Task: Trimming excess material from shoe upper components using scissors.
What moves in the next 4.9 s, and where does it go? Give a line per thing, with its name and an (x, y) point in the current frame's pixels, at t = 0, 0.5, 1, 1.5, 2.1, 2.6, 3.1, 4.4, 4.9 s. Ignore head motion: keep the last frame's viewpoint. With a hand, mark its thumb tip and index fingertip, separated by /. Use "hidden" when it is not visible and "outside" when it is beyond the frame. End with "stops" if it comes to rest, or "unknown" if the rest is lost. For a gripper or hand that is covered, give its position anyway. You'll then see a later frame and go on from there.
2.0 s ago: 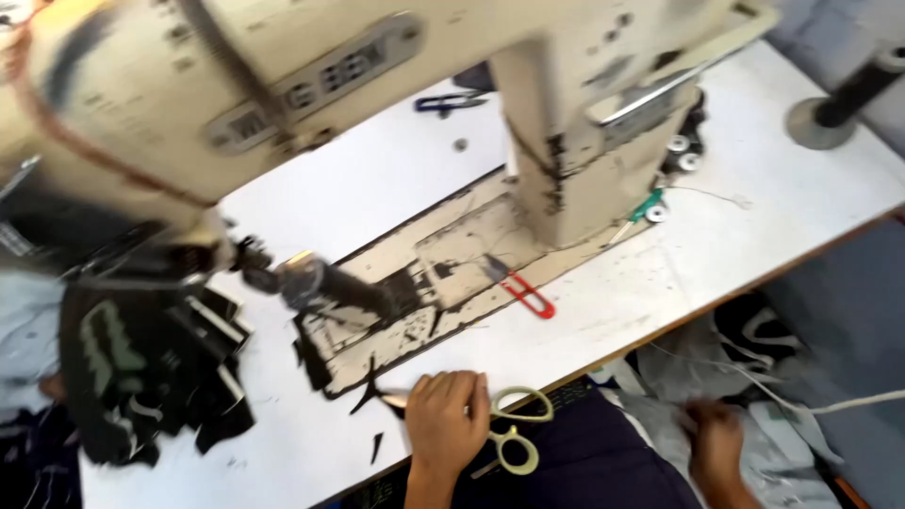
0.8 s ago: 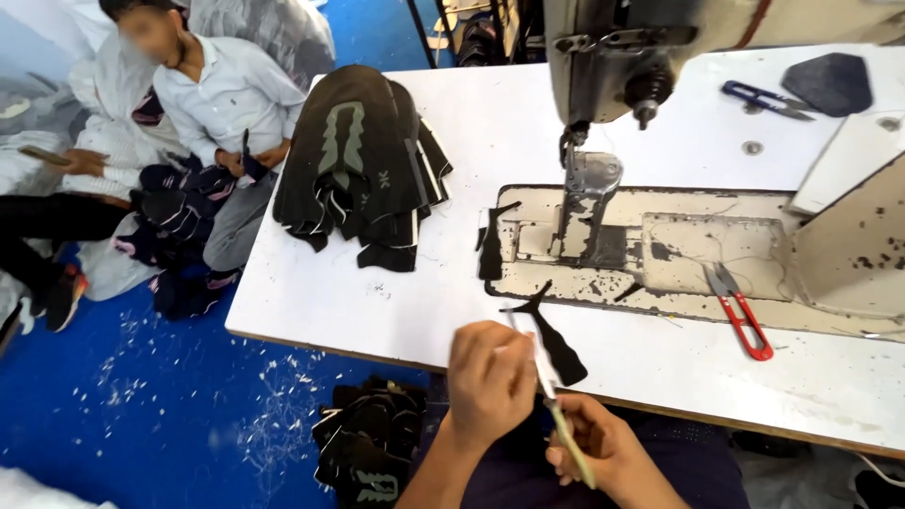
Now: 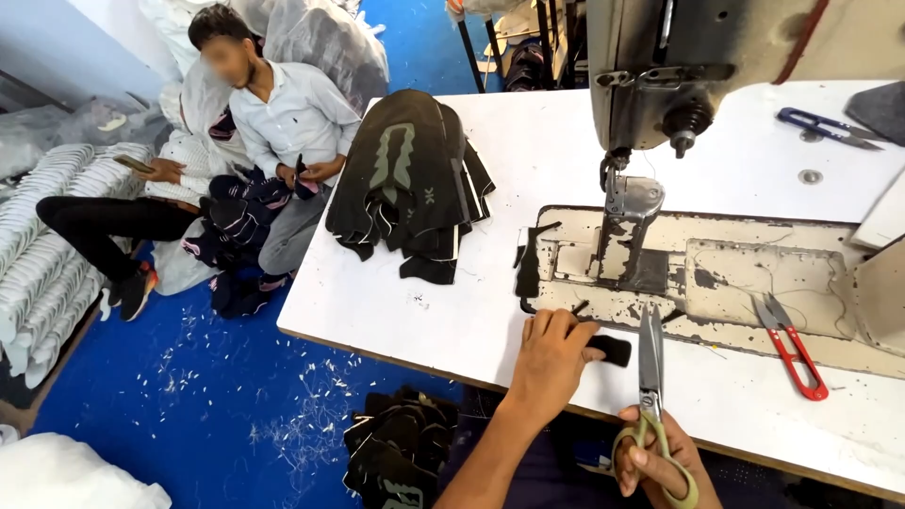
large scissors with brass handles: (651, 403) (619, 411) (619, 406) (614, 409) (610, 414) (589, 428) (585, 443) (585, 460) (600, 442)
forked black fabric scrap: (601, 346) (577, 308) (543, 268) (550, 278) (553, 274) (556, 280) stops
left hand: (601, 356)/(596, 330) (559, 316)/(563, 305) (520, 284)/(515, 270) (537, 311)/(531, 296) (537, 298)/(528, 293) (542, 303)/(534, 293) (528, 297)/(528, 296) (514, 324)/(513, 318) (548, 387)/(544, 356)
right hand: (631, 444)/(620, 411) (602, 459)/(595, 422) (602, 452)/(593, 422) (596, 452)/(588, 420) (590, 456)/(586, 424) (593, 482)/(557, 437) (608, 479)/(566, 472) outside/(554, 465) (605, 506)/(566, 447)

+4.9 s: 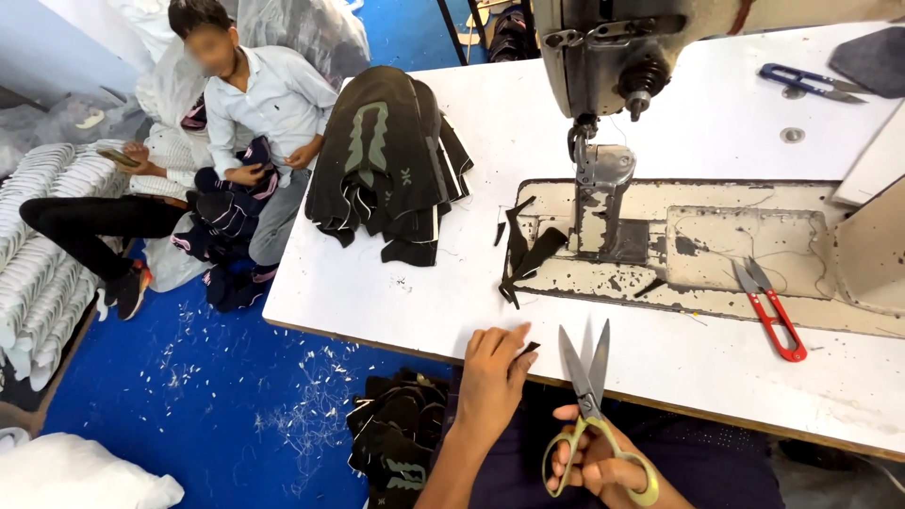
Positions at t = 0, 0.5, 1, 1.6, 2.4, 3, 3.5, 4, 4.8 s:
large scissors with brass handles: (588, 409) (583, 406) (584, 395) (586, 391) (584, 391) (578, 390) (585, 392) (645, 372) (843, 418)
black shoe upper with green trim: (369, 146) (369, 146) (369, 146) (369, 146) (369, 146) (369, 146) (368, 148) (543, 302) (697, 420)
small black fabric sliver: (529, 348) hidden hidden hidden hidden (562, 262) stops
left hand: (534, 357)/(529, 327) (527, 347)/(528, 343) (529, 353)/(523, 351) (518, 279)/(517, 275) (548, 272)/(527, 248) (481, 197)/(460, 183) (413, 212)/(388, 200) (562, 453)/(526, 422) (579, 417)/(587, 349)
right hand: (593, 470)/(555, 415) (582, 471)/(553, 413) (582, 454)/(552, 404) (581, 451)/(556, 400) (580, 447)/(555, 401) (570, 445)/(551, 397) (570, 449)/(555, 397) (617, 437)/(602, 349) (826, 494)/(824, 403)

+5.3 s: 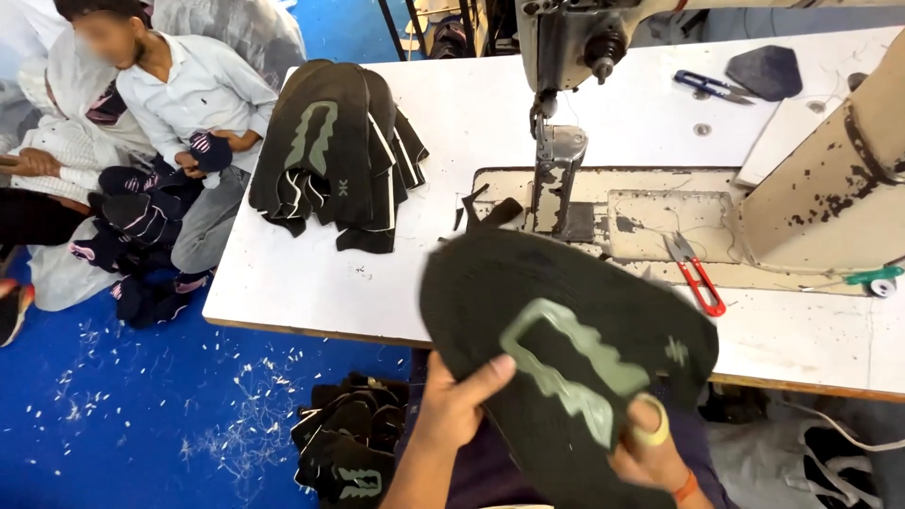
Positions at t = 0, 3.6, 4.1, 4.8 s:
large scissors with brass handles: (646, 417) hidden hidden (613, 411)
black shoe upper with green trim: (566, 346) (497, 306) (452, 288) (489, 306)
left hand: (511, 368)/(517, 338) (494, 358)/(505, 334) (488, 359)/(488, 342) (513, 378)/(517, 359)

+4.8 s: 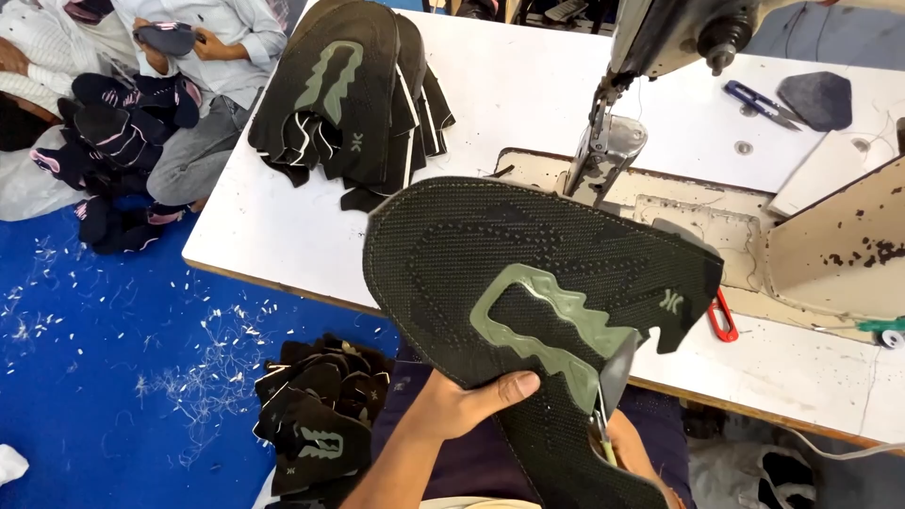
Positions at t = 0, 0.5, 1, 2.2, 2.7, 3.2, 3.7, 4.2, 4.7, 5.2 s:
large scissors with brass handles: (602, 417) (581, 432) (573, 441) (585, 442) (585, 438) (590, 433) (593, 442) (584, 438) (579, 442) (586, 453)
black shoe upper with green trim: (537, 311) (541, 286) (532, 300) (557, 308) (558, 313) (554, 309) (560, 312) (547, 315) (551, 322) (556, 333)
left hand: (529, 381)/(532, 361) (508, 349)/(507, 318) (506, 353)/(498, 317) (521, 352)/(513, 317) (520, 356)/(516, 320) (525, 355)/(519, 320) (524, 358)/(519, 326) (516, 367)/(515, 338) (522, 365)/(491, 305) (529, 388)/(522, 335)
right hand: (572, 430)/(562, 392) (560, 471)/(556, 448) (554, 494)/(547, 457) (563, 480)/(553, 433) (568, 486)/(553, 445) (581, 481)/(561, 437) (586, 485)/(558, 434) (561, 483)/(557, 459) (559, 489)/(568, 473) (559, 491)/(567, 481)

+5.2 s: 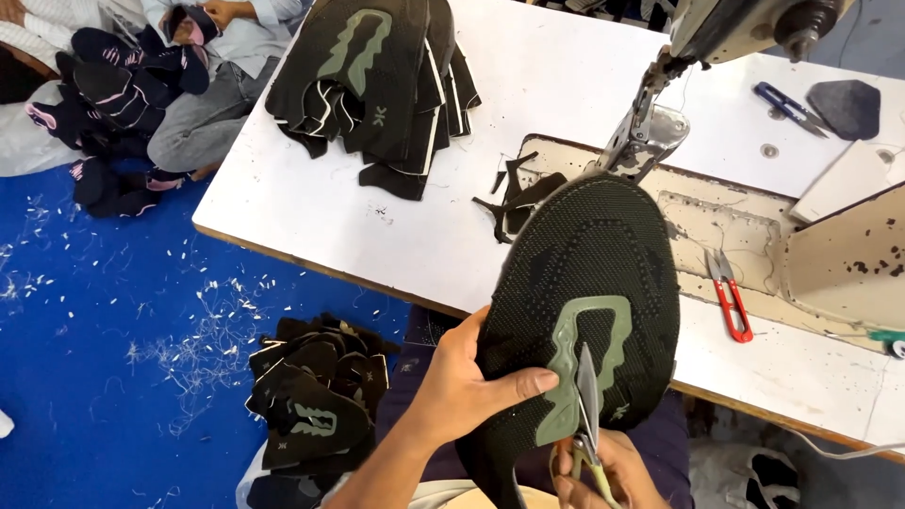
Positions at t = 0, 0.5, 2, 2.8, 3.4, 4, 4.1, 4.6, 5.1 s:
large scissors with brass handles: (590, 445) (597, 453) (600, 451) (601, 447) (593, 410) (605, 400) (601, 406) (598, 436) (595, 432)
black shoe upper with green trim: (584, 325) (602, 339) (583, 337) (586, 351) (555, 344) (562, 353) (565, 355) (574, 363) (572, 368)
left hand: (554, 379)/(545, 324) (560, 384)/(558, 342) (558, 377)/(552, 345) (562, 375)/(558, 322) (557, 384)/(551, 357) (566, 392)/(563, 367) (560, 393)/(559, 367) (564, 404)/(570, 372) (564, 405)/(573, 383)
right hand: (562, 480)/(569, 470) (573, 486)/(567, 468) (581, 477)/(569, 424) (582, 484)/(564, 443) (579, 478)/(582, 418) (594, 456)/(582, 409) (608, 490)/(595, 423) (587, 474)/(582, 414) (574, 456)/(578, 402)

